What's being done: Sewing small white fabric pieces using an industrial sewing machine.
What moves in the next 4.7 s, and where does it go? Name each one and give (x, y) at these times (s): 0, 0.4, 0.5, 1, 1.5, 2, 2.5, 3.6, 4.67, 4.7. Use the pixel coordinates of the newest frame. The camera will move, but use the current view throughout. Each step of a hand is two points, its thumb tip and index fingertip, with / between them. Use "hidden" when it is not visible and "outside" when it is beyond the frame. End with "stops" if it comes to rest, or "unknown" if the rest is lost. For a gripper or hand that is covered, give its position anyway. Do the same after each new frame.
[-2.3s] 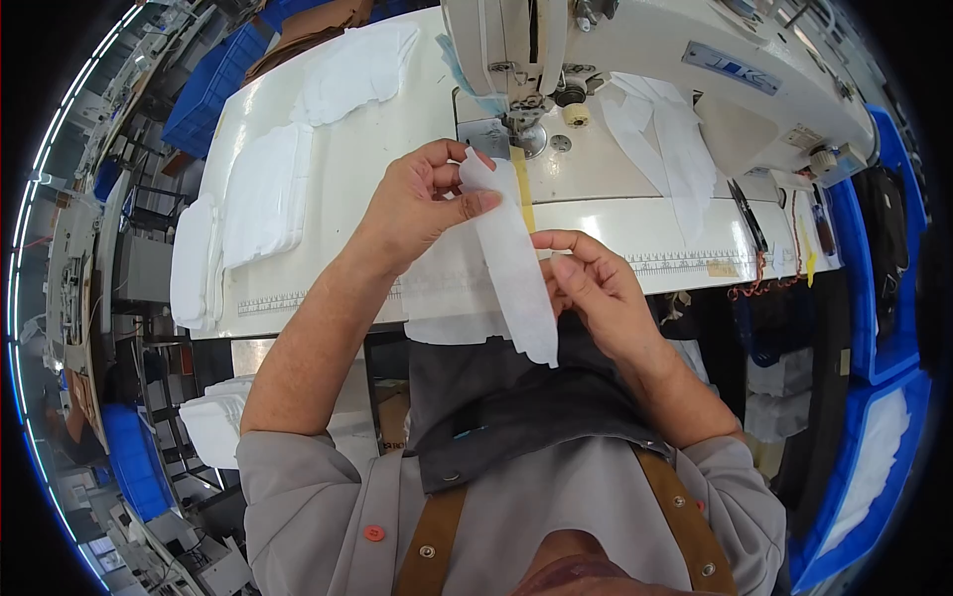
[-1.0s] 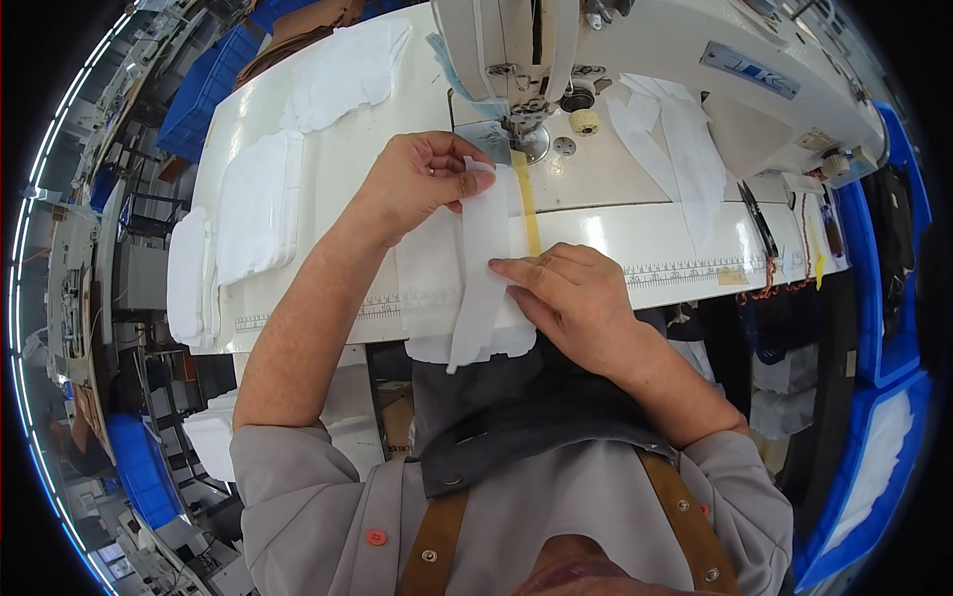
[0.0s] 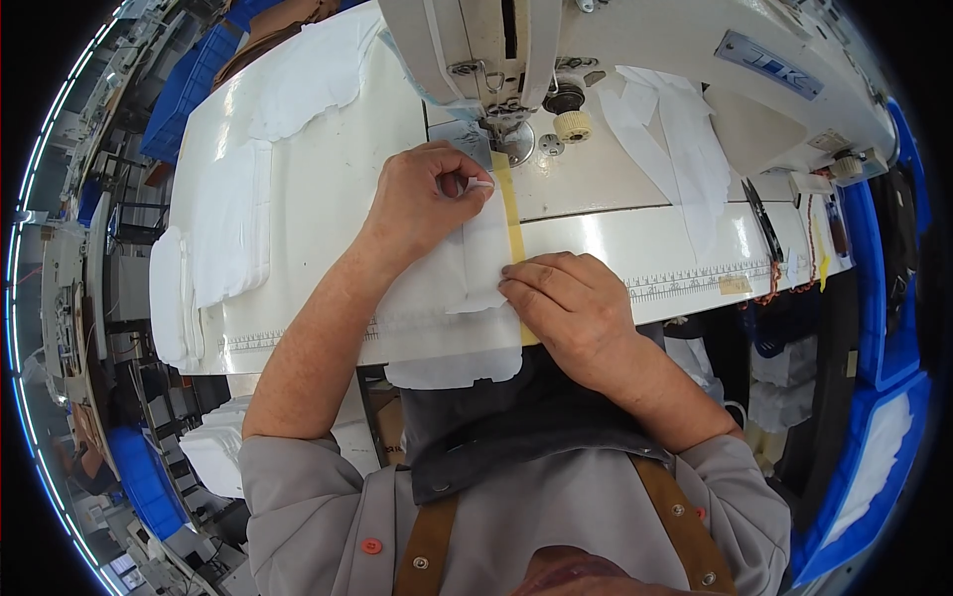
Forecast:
narrow white fabric strip: (485, 250) (493, 275) (496, 265) (495, 226) (498, 228) (497, 230) (491, 211) (490, 191) hidden hidden
white rounded fabric panel: (439, 283) (442, 281) (442, 271) (441, 237) (441, 237) (442, 238) (441, 219) (438, 196) (407, 105) (406, 105)
left hand: (483, 195)/(477, 185) (478, 228)/(492, 191) (481, 223)/(491, 181) (487, 191)/(493, 149) (490, 193)/(493, 155) (483, 211)/(487, 165) (491, 288)/(500, 278) (492, 270)/(504, 239) (481, 158)/(487, 147) (481, 157)/(487, 146)
right hand: (528, 312)/(512, 283) (527, 298)/(521, 278) (527, 281)/(521, 262) (528, 246)/(520, 226) (530, 250)/(520, 229) (528, 248)/(521, 226) (541, 325)/(535, 276) (546, 321)/(532, 292) (526, 199)/(520, 157) (525, 200)/(519, 157)

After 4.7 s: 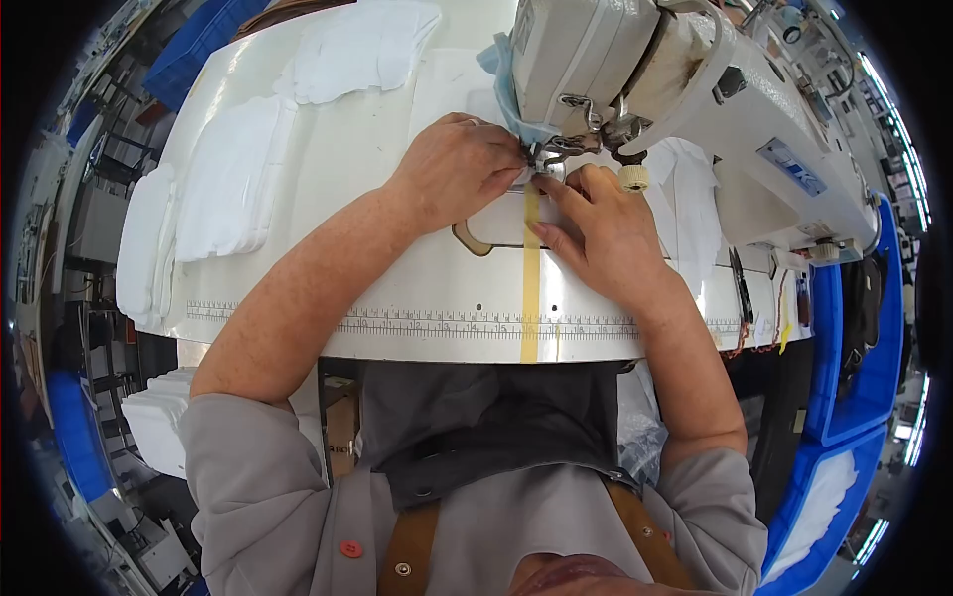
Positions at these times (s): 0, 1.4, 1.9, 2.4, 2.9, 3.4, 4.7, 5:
white rounded fabric panel: (457, 107) (336, 39) (360, 52) stops
narrow white fabric strip: hidden hidden hidden (673, 173) (538, 305) (550, 301) (590, 305) (538, 323)
white rounded fabric panel: (229, 176) (229, 176) (229, 176) (229, 176) (229, 176) (239, 173) (426, 264) (437, 302)
left hand: (508, 176)/(515, 168) (344, 3)/outside (418, 82)/(397, 36) (497, 289)/(502, 248) (532, 254)/(526, 243) (251, 179)/(241, 169) (477, 315)/(472, 288) (516, 271)/(506, 227)
right hand: (542, 227)/(546, 186) (545, 233)/(545, 203) (591, 202)/(607, 191) (640, 222)/(643, 221) (560, 331)/(584, 284) (552, 288)/(567, 235) (586, 305)/(584, 259) (540, 336)/(533, 288)

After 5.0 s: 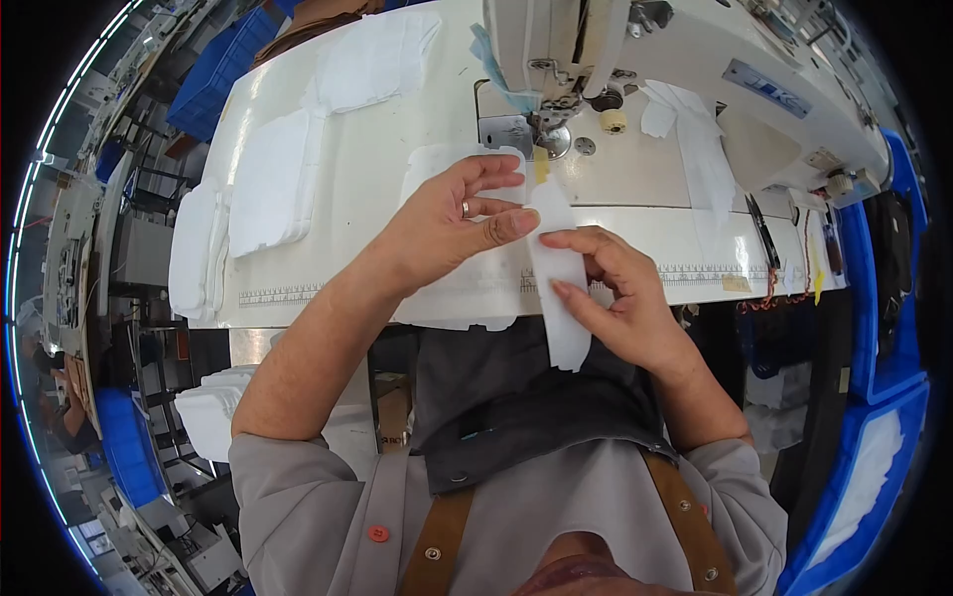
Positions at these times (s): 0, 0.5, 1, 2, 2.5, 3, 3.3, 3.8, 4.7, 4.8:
narrow white fabric strip: (558, 273) (541, 273) (501, 268) (494, 238) (493, 238) (519, 223) (527, 209) (525, 206) stops
white rounded fabric panel: (459, 250) (459, 250) (459, 250) (450, 232) (448, 235) (481, 226) (490, 215) (486, 212) (494, 202) (494, 200)
left hand: (529, 222)/(520, 191) (517, 200)/(515, 179) (497, 195)/(505, 161) (506, 172)/(506, 165) (507, 171)/(510, 157) (518, 201)/(528, 159) (528, 188)/(534, 148) (526, 184)/(533, 144) (527, 277)/(534, 270) (528, 278)/(535, 272)
right hand: (563, 286)/(549, 239) (584, 230)/(526, 223) (514, 272)/(516, 232) (527, 276)/(510, 244) (523, 277)/(509, 248) (558, 250)/(542, 229) (564, 234)/(551, 216) (561, 230)/(548, 212) (567, 321)/(560, 284) (567, 321)/(560, 284)

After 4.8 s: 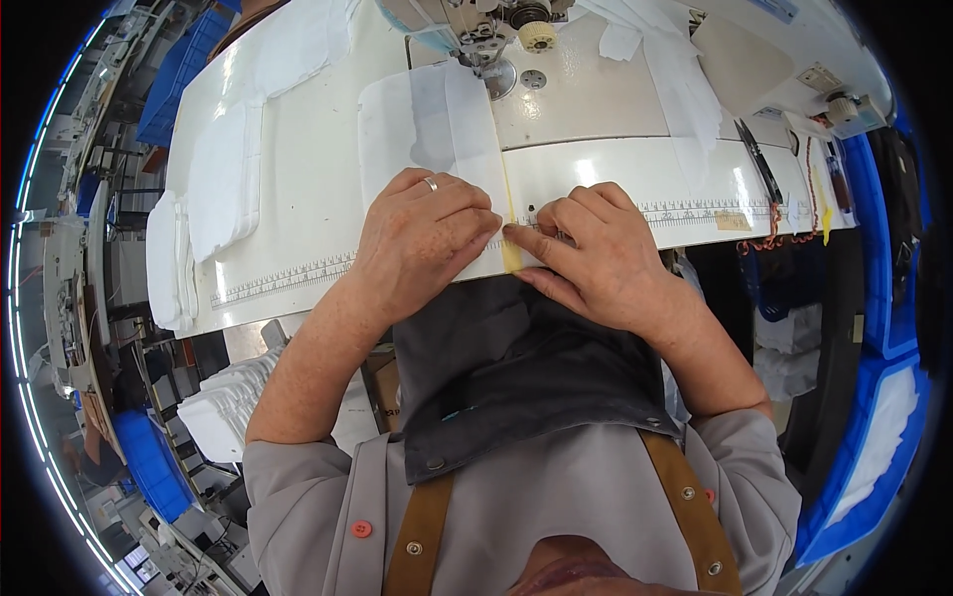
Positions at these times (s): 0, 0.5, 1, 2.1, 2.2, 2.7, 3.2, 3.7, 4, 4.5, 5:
narrow white fabric strip: (475, 149) (479, 138) (479, 115) (446, 49) (439, 41) (440, 147) (326, 12) (316, 24) stops
white rounded fabric panel: (427, 155) (428, 141) (425, 125) (400, 58) (404, 59) (392, 162) (294, 28) (291, 42) stops
left hand: (484, 234)/(488, 226) (478, 217)/(486, 187) (478, 158)/(485, 120) (465, 79)/(463, 53) (463, 87)/(456, 57) (378, 141)/(343, 125) (289, 10)/(278, 15) (247, 129)/(232, 127) (248, 181)/(242, 175) (241, 186)/(241, 184) (224, 178)/(226, 178)
right hand: (535, 276)/(519, 236) (524, 257)/(510, 214) (519, 225)/(515, 193) (503, 133)/(499, 107) (507, 131)/(498, 105) (512, 130)/(498, 108) (504, 135)/(493, 116) (512, 131)/(496, 111) (493, 155)/(468, 139) (282, 212)/(244, 171) (258, 223)/(248, 173)

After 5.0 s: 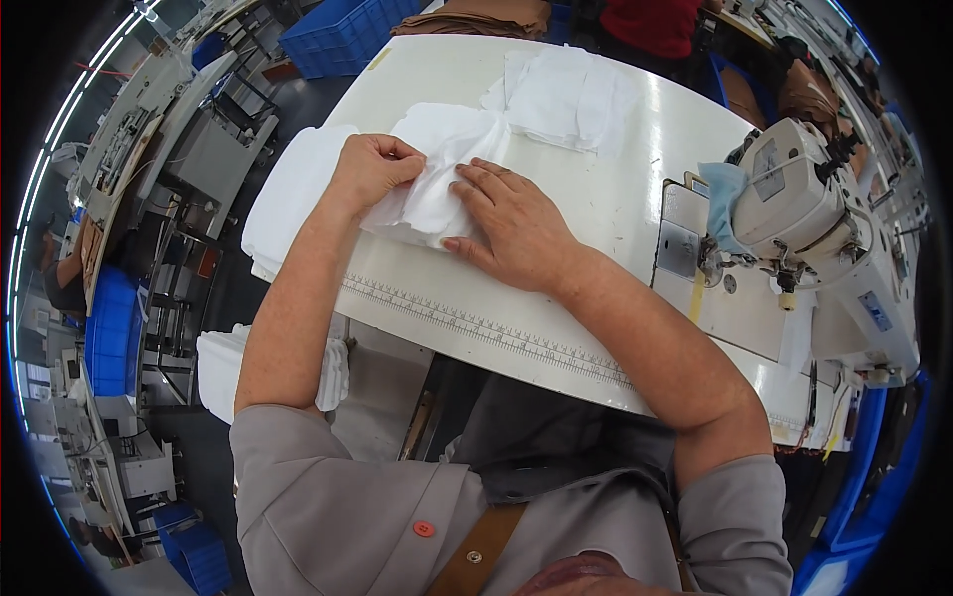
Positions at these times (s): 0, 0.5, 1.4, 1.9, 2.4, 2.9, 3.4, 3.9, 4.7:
white rounded fabric panel: (435, 173) (443, 170) (290, 97) (592, 266) (628, 318) (634, 329) (618, 341) stops
narrow white fabric strip: hidden hidden hidden hidden (797, 327) (798, 331) (714, 368) (677, 367) (671, 347)
left hand: (424, 163)/(423, 163) (441, 182)/(439, 178) (239, 87)/(264, 76) (588, 282)/(598, 270) (641, 410)/(670, 321) (645, 423)/(685, 347) (705, 347)/(700, 319) (693, 291)/(680, 288) (669, 262)/(665, 257)
right hand: (449, 239)/(460, 182) (468, 175)/(480, 177) (405, 210)/(435, 138) (579, 333)/(592, 280) (775, 355)/(791, 350) (792, 361)/(793, 358) (719, 404)/(711, 395) (683, 399)/(685, 369) (685, 390)/(690, 355)

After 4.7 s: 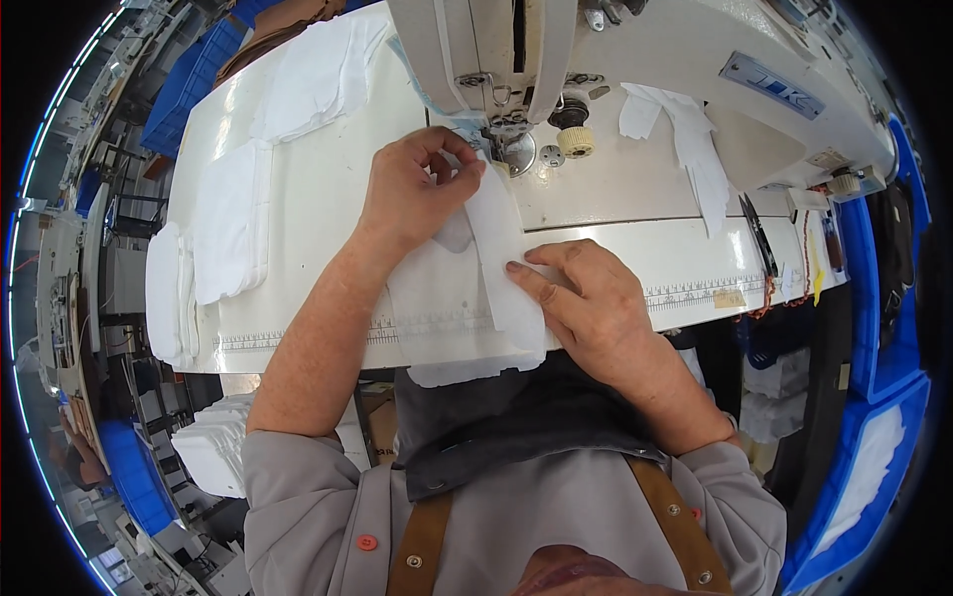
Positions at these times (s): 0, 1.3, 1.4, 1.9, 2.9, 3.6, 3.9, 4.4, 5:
white rounded fabric panel: (450, 280) (450, 280) (450, 280) (450, 280) (451, 284) (451, 281) (453, 280) (454, 277) (446, 246)
narrow white fabric strip: (503, 265) (497, 262) (499, 255) (503, 253) (501, 269) (500, 263) (502, 260) (505, 263) (491, 228)
left hand: (471, 172)/(465, 169) (488, 187)/(486, 168) (484, 189)/(483, 173) (488, 184)/(481, 177) (486, 191)/(486, 180) (489, 189)/(475, 169) (489, 216)/(488, 199) (499, 260)/(508, 203) (494, 221)/(497, 167)
right hand: (546, 305)/(521, 267) (514, 341)/(499, 323) (525, 326)/(510, 303) (532, 303)/(506, 261) (530, 319)/(513, 296) (531, 317)/(519, 296) (530, 318)/(521, 299) (541, 331)/(521, 303) (531, 291)/(508, 263)

